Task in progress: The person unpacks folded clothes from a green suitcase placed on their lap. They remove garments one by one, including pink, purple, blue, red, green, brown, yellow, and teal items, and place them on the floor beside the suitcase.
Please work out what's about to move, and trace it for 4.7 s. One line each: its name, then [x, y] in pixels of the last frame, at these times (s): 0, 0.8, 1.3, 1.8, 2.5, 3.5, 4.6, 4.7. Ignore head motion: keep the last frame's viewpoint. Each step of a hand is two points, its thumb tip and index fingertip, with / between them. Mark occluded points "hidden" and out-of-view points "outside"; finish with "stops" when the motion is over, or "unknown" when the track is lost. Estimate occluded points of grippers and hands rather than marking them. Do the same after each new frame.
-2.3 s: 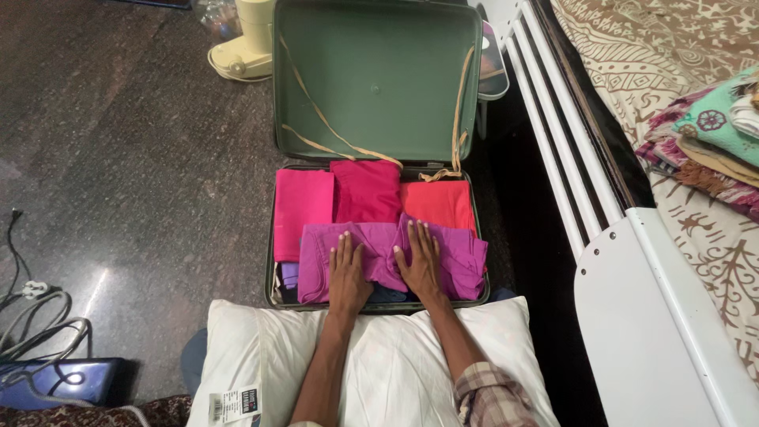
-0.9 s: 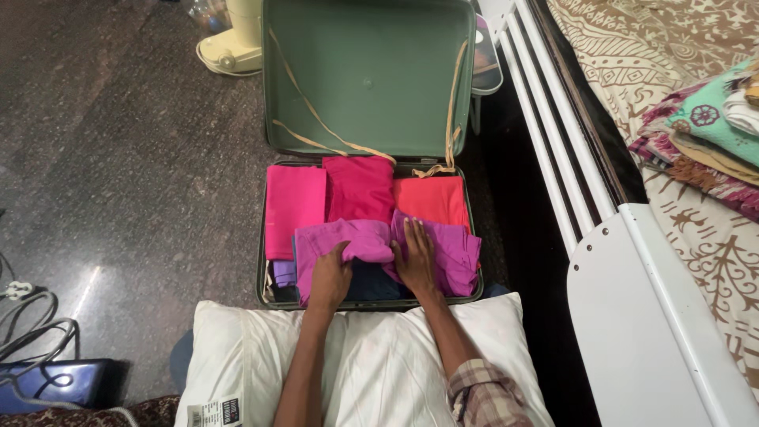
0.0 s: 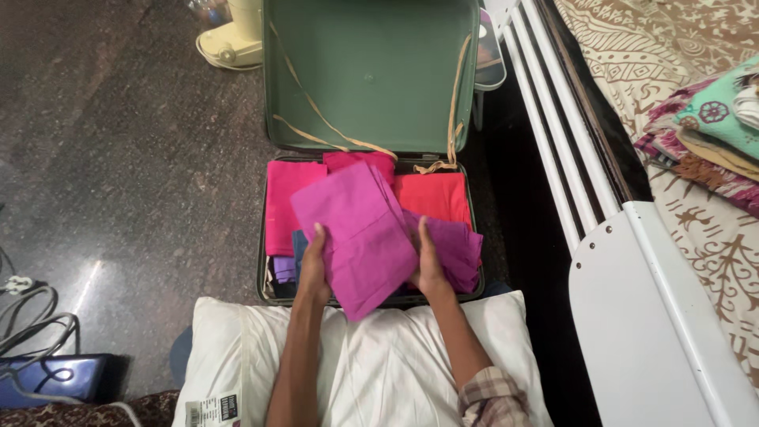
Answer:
magenta-purple folded garment: [358, 237] [529, 157] [495, 193] [512, 220] stops
magenta-purple folded garment: [448, 251] [448, 251] [448, 251] [448, 251] [436, 242] [382, 232] [488, 196] [516, 179]
left hand: [318, 227]/[338, 225] [279, 255]/[269, 244] [294, 251]/[278, 234] [274, 258]/[261, 244] [311, 242]/[300, 220] [363, 237]/[364, 226] [374, 243]/[362, 225] [370, 241]/[363, 226]
right hand: [424, 225]/[395, 225] [510, 200]/[510, 185] [483, 217]/[484, 206] [455, 227]/[475, 213] [404, 282]/[404, 232] [433, 213]/[418, 211] [472, 207]/[488, 183] [503, 193]/[516, 174]

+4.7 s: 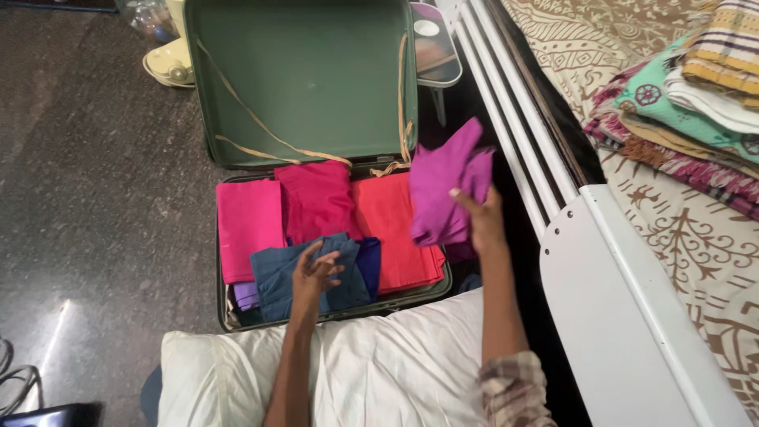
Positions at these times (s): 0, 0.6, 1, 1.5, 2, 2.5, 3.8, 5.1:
magenta-purple folded garment: [449, 187] [462, 215] [469, 263] stops
slate blue folded garment: [299, 276] [314, 273] [311, 276] [325, 258] [472, 203] [449, 216] [450, 230] [450, 230]
crimson folded garment: [317, 200] [317, 200] [317, 200] [317, 200] [317, 200] [317, 200] [314, 241] [314, 243]
left hand: [327, 260]/[320, 244] [287, 269]/[264, 258] [289, 272]/[254, 270] [257, 254]/[270, 243] [292, 261]/[287, 254] [297, 262]/[295, 254] [294, 262]/[311, 262] [297, 264]/[303, 259]
right hand: [453, 198]/[464, 176] [463, 214]/[474, 200] [341, 260]/[344, 237] [349, 254]/[343, 245] [470, 193]/[481, 178] [440, 234]/[442, 226] [367, 249]/[364, 245] [300, 273]/[307, 249]

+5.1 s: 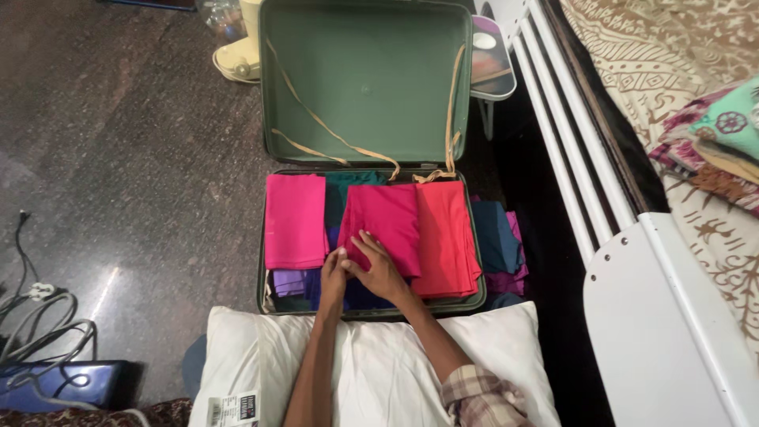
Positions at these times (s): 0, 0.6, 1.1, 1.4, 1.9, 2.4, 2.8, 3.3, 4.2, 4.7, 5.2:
crimson folded garment: [382, 228] [388, 222] [400, 239] [397, 243] [397, 234] [402, 245] [412, 243] [601, 171] [525, 209] [513, 219] [513, 219]
bright pink folded cloth: [295, 222] [295, 222] [295, 222] [295, 222] [295, 222] [295, 222] [295, 222] [295, 222] [295, 222] [306, 219] [311, 212]
left hand: [342, 251]/[347, 247] [351, 245]/[345, 249] [360, 253]/[357, 249] [362, 259]/[366, 256] [358, 261]/[363, 257] [363, 256]/[369, 264] [368, 257]/[369, 253] [379, 261]/[382, 259] [320, 250]/[326, 255] [295, 251]/[276, 245] [302, 237]/[294, 231]
right hand: [347, 259]/[355, 237] [405, 240]/[416, 234] [430, 241]/[426, 240] [404, 245]/[431, 217] [389, 268]/[389, 245] [369, 280]/[368, 259] [421, 249]/[430, 251] [518, 206]/[533, 184] [505, 228]/[504, 224] [509, 238]/[509, 233] [501, 229]/[497, 223]

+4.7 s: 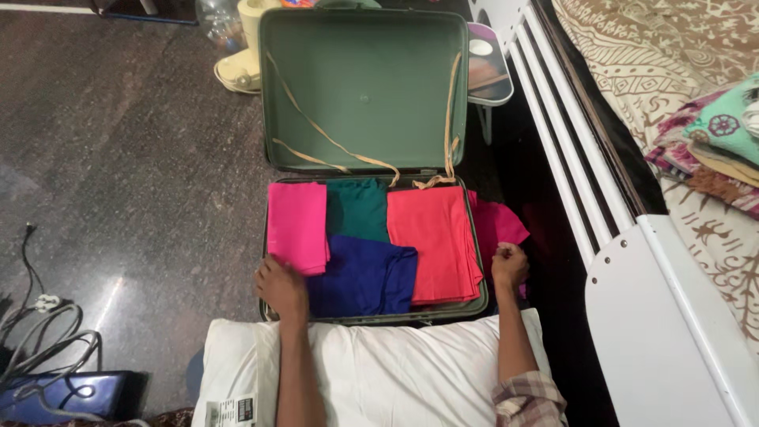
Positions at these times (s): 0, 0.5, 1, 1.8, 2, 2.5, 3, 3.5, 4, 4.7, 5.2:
bright pink folded cloth: [298, 228] [302, 221] [403, 259] [399, 249] [436, 224] [507, 234] stops
navy blue folded garment: [362, 276] [362, 276] [362, 276] [362, 276] [362, 276] [366, 268] [373, 270] [386, 269] [533, 193] [491, 236] [491, 236]
left hand: [286, 260]/[267, 254] [293, 246]/[285, 239] [374, 279]/[378, 284] [376, 272]/[375, 290] [346, 259]/[344, 265] [344, 263]/[307, 258] [356, 259]/[330, 244] [356, 261]/[340, 242] [333, 270]/[326, 259] [345, 273]/[342, 265] [349, 275]/[348, 270]
right hand: [501, 246]/[501, 241] [492, 237]/[488, 231] [415, 248]/[414, 242] [410, 262]/[418, 242] [449, 236]/[458, 221] [520, 240]/[538, 228] [432, 244]/[438, 230] [408, 258]/[409, 251] [528, 214]/[535, 217] [425, 249]/[437, 234] [399, 279]/[405, 249]

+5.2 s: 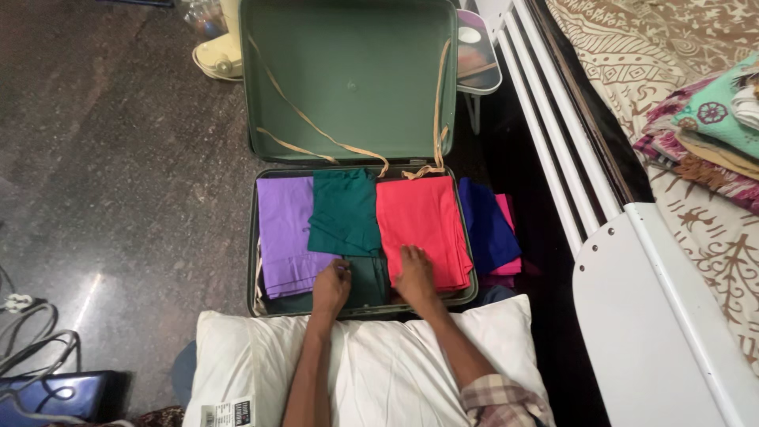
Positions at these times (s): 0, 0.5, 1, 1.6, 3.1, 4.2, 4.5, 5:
coral red folded cloth: [423, 234] [423, 233] [417, 242] [419, 244] [433, 263] [203, 258] [204, 260] [198, 257]
left hand: [348, 270]/[347, 265] [396, 268]/[400, 268] [386, 265]/[399, 261] [405, 274]/[410, 270] [372, 261]/[384, 248] [190, 271]/[172, 275] [207, 283]/[188, 288] [251, 272]/[250, 263]
right hand: [398, 273]/[404, 243] [420, 253]/[421, 236] [398, 286]/[396, 246] [411, 261]/[402, 244] [492, 236]/[483, 235] [449, 247]/[444, 240] [458, 247]/[466, 239] [461, 258]/[470, 251]

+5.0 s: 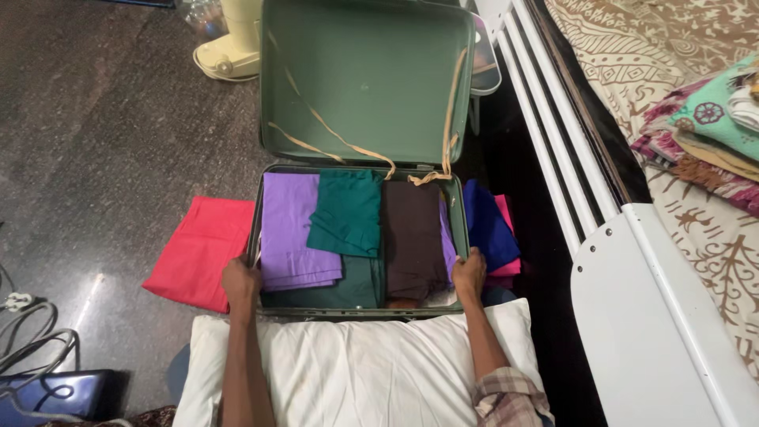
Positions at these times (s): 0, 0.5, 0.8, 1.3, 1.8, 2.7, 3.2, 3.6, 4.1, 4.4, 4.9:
teal green folded garment: [346, 213] [346, 213] [342, 212] [347, 215] [372, 229] [426, 199] [376, 249] [379, 248] [386, 251] [381, 255] [381, 258]
left hand: [250, 267]/[250, 259] [246, 250]/[235, 230] [353, 250]/[332, 244] [356, 249]/[356, 235] [358, 266]/[365, 264] [349, 248]/[362, 247] [365, 272]/[360, 263] [372, 272]/[357, 260] [302, 248]/[305, 240] [252, 212]/[244, 216] [240, 426]/[227, 419]
right hand: [460, 256]/[469, 249] [454, 249]/[461, 238] [407, 245]/[407, 239] [395, 248]/[388, 245] [401, 253]/[399, 249] [413, 250]/[415, 238] [389, 259]/[396, 250] [400, 263]/[420, 256] [409, 259]/[414, 260] [404, 264]/[408, 261] [405, 266]/[409, 262]

